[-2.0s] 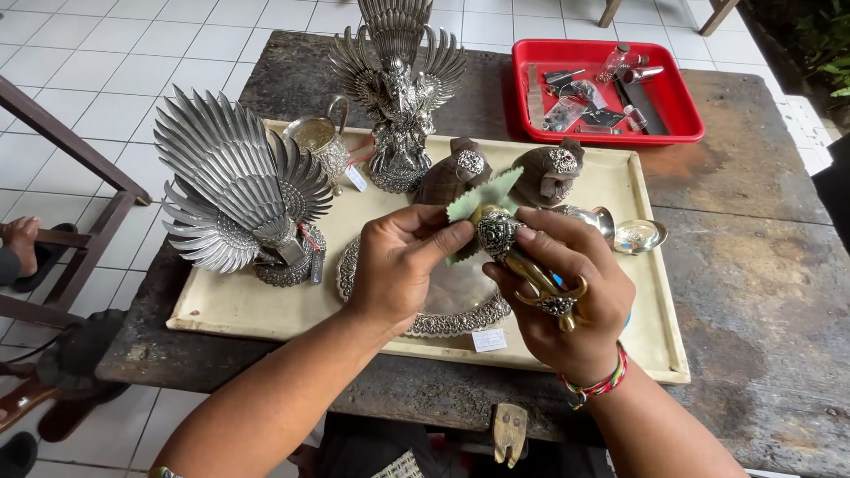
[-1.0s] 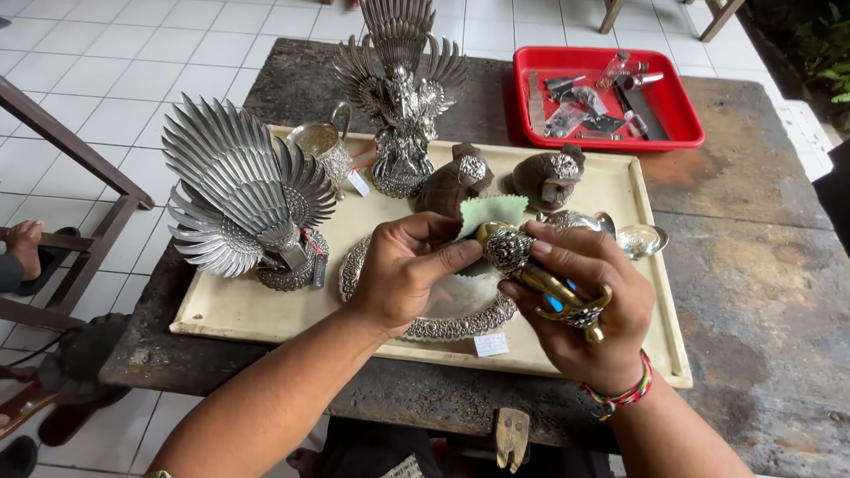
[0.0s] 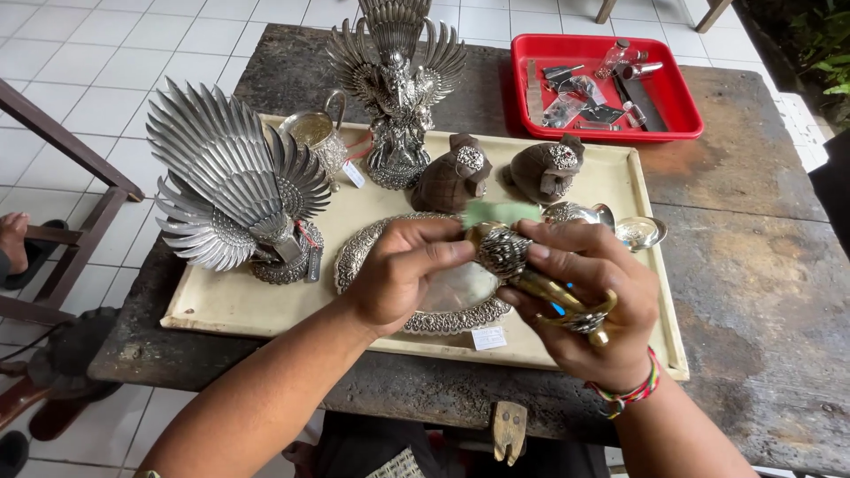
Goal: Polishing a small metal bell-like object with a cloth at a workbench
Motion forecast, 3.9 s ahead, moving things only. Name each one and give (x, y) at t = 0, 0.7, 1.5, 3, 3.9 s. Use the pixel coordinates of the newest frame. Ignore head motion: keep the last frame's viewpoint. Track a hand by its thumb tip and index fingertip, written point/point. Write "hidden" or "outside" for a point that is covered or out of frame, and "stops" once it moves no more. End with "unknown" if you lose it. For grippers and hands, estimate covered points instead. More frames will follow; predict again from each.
brass and silver bull figurine: (526, 274) (525, 275) (528, 280) (508, 290) (559, 268)
green polishing cloth: (498, 214) (483, 216) (495, 216) (488, 221) (545, 189)
left hand: (465, 252)/(487, 245) (470, 248)/(478, 232) (469, 254)/(475, 265) (462, 249)/(483, 228) (515, 227)/(541, 219)
right hand: (504, 299)/(538, 257) (504, 295)/(536, 256) (507, 299)/(536, 262) (487, 312)/(509, 286) (533, 286)/(568, 249)

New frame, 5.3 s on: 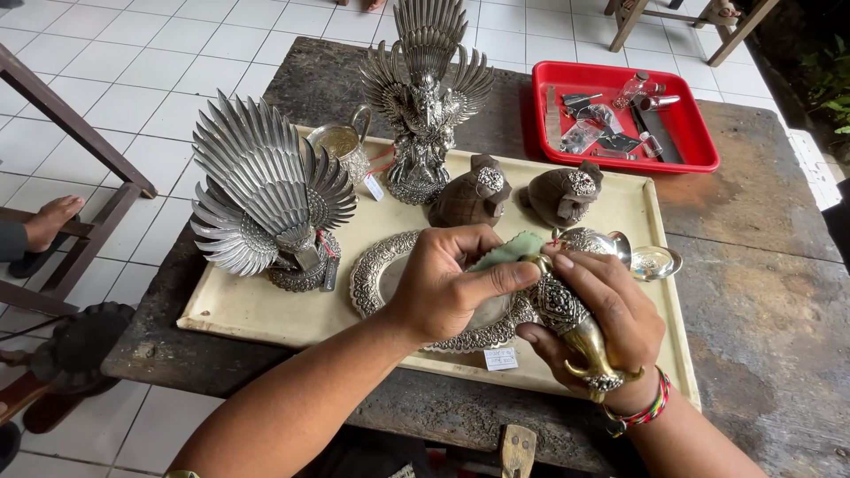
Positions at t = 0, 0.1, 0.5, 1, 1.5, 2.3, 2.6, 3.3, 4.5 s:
brass and silver bull figurine: (571, 323) (570, 328) (565, 323) (564, 326) (568, 324) (577, 328) (574, 326) (556, 326) (552, 326)
green polishing cloth: (514, 250) (522, 253) (520, 247) (525, 252) (538, 253) (556, 258) (539, 255) (536, 255) (550, 251)
left hand: (532, 272)/(497, 281) (529, 281)/(547, 261) (534, 278)/(525, 272) (533, 282)/(536, 274) (548, 280)/(511, 297) (555, 287)/(518, 315) (559, 283)/(527, 297) (547, 294)/(521, 313) (541, 284)/(552, 281)
right hand: (522, 333)/(559, 260) (521, 335)/(556, 270) (512, 337)/(556, 261) (518, 333)/(552, 278) (556, 304)/(548, 273) (574, 314)/(560, 283) (567, 307)/(556, 279) (555, 341)/(540, 275) (548, 319)/(554, 275)

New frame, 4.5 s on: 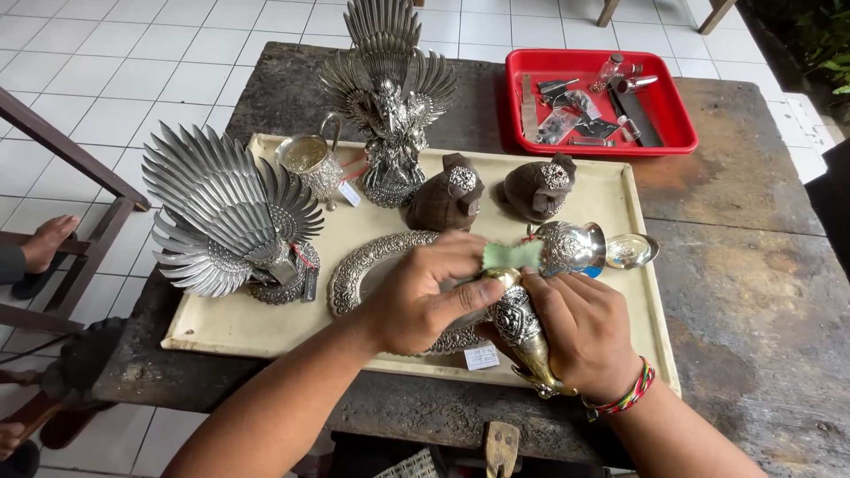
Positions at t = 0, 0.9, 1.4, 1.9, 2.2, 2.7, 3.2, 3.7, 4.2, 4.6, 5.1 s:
brass and silver bull figurine: (522, 327) (529, 326) (534, 326) (532, 321) (530, 324) (530, 321) (532, 321) (585, 314) (566, 314) (587, 309) (585, 314)
green polishing cloth: (510, 255) (514, 256) (494, 257) (489, 255) (507, 251) (520, 250) (515, 272) (539, 295) (529, 288) (530, 278) (538, 282)
left hand: (500, 290)/(516, 283) (504, 287)/(499, 300) (506, 280)/(475, 302) (508, 270)/(490, 285) (505, 278)/(490, 307) (511, 275)/(478, 315) (501, 277)/(516, 258) (505, 334)/(534, 279) (501, 310)/(521, 279) (460, 299)/(501, 334) (515, 327)/(524, 281)
right hand: (517, 319)/(523, 275) (535, 312)/(524, 278) (545, 307)/(523, 275) (550, 301)/(525, 273) (552, 299)/(525, 274) (553, 295)/(526, 273) (493, 317)/(515, 273) (555, 330)/(536, 327) (565, 331)/(515, 324) (603, 326)/(534, 304) (602, 325)/(537, 276)

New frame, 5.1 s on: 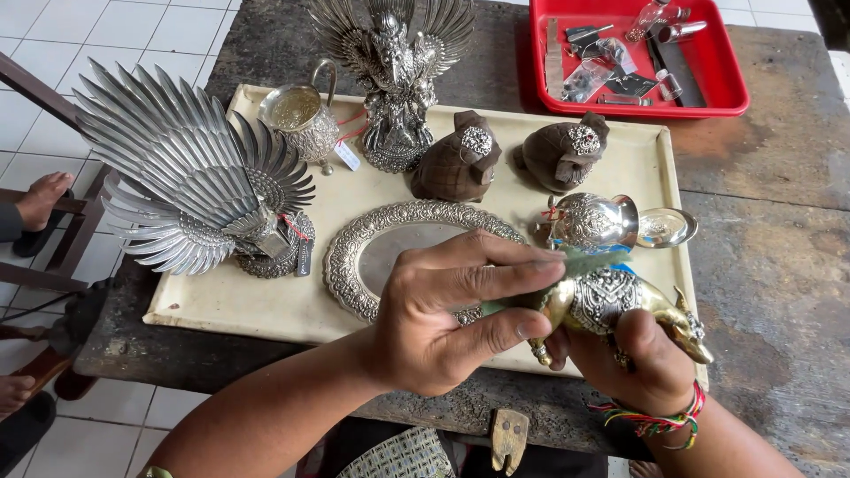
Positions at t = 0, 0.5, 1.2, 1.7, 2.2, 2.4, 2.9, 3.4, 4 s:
brass and silver bull figurine: (616, 301) (604, 291) (576, 307) (558, 307) (560, 304) (570, 294) (566, 287) (569, 286) (578, 284)
green polishing cloth: (568, 270) (529, 264) (520, 284) (516, 287) (516, 286) (522, 284) (511, 277) (513, 280) (527, 269)
left hand: (538, 322)/(552, 269) (534, 301)/(543, 244) (499, 300)/(531, 255) (485, 287)/(503, 285) (484, 283)/(507, 282) (495, 295)/(516, 276) (489, 292)/(508, 268) (491, 294)/(513, 269) (512, 288)/(531, 265)
right hand: (639, 318)/(559, 254) (619, 301)/(542, 291) (540, 323)/(534, 326) (530, 326)/(507, 308) (537, 319)/(506, 296) (553, 307)/(521, 278) (547, 290)/(531, 305) (550, 296)/(520, 286) (557, 296)/(530, 289)

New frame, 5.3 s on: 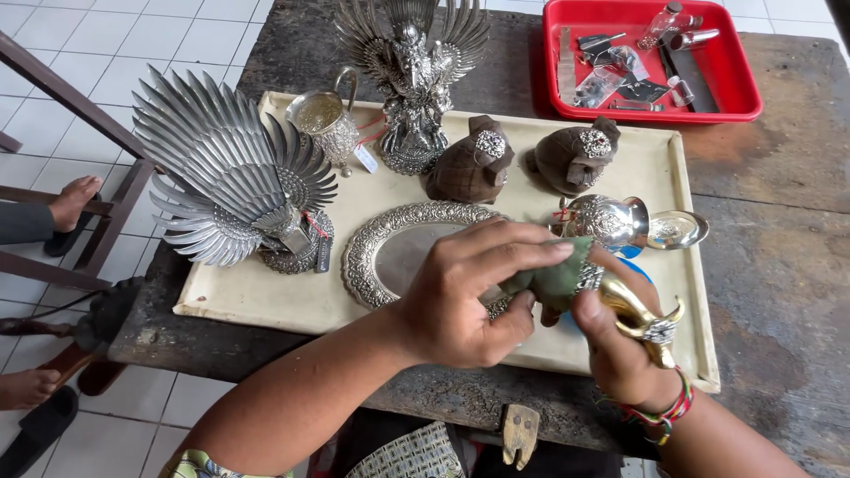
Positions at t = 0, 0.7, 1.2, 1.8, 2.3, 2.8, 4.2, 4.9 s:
brass and silver bull figurine: (600, 285) (617, 295) (602, 285) (625, 318) (605, 248) (601, 259) (596, 266) (590, 271)
green polishing cloth: (552, 275) (560, 287) (567, 278) (588, 288) (546, 254) (555, 259) (546, 261) (566, 254)
left hand: (519, 297)/(566, 252) (565, 320)/(580, 263) (538, 285)/(568, 265) (568, 317)/(589, 257) (545, 283)/(552, 226) (560, 293)/(557, 226) (565, 294)/(568, 231) (549, 259)/(576, 220)
right hand: (580, 298)/(552, 288) (599, 307)/(547, 283) (583, 294)/(545, 285) (576, 304)/(566, 293) (585, 268)/(590, 251) (604, 260)/(585, 243) (577, 258)/(567, 239) (571, 264)/(577, 245)

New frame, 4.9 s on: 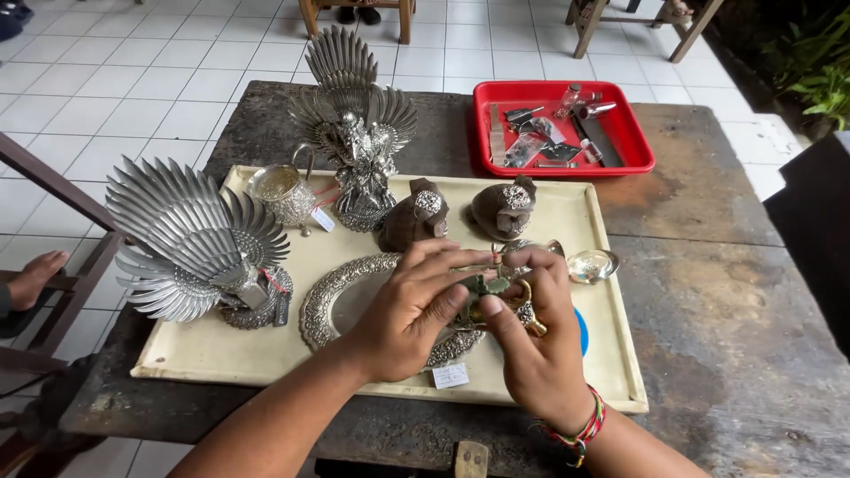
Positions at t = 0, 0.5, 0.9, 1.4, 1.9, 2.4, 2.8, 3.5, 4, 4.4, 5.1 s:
brass and silver bull figurine: (509, 304) (503, 308) (513, 298) (504, 309) (494, 319) (421, 295) (442, 304) (483, 278) (494, 282) (477, 300) (479, 300)
green polishing cloth: (482, 289) (464, 313) (473, 306) (471, 314) (460, 321) (395, 298) (409, 306) (448, 294) (462, 284) (441, 296) (441, 308)
left hand: (465, 294)/(491, 261) (495, 354)/(477, 285) (499, 339)/(477, 279) (502, 351)/(476, 291) (483, 341)/(471, 304) (459, 320)/(441, 308) (469, 341)/(420, 299) (449, 298)/(463, 243) (452, 289)/(465, 254) (451, 290)/(459, 285) (425, 293)/(456, 281)
right hand: (491, 299)/(496, 282) (509, 299)/(511, 257) (527, 282)/(522, 250) (507, 300)/(507, 259) (472, 325)/(483, 313) (461, 342)/(460, 293) (456, 350)/(456, 312) (500, 303)/(514, 289) (489, 315)/(492, 302) (467, 330)/(475, 332) (480, 334)/(488, 331)

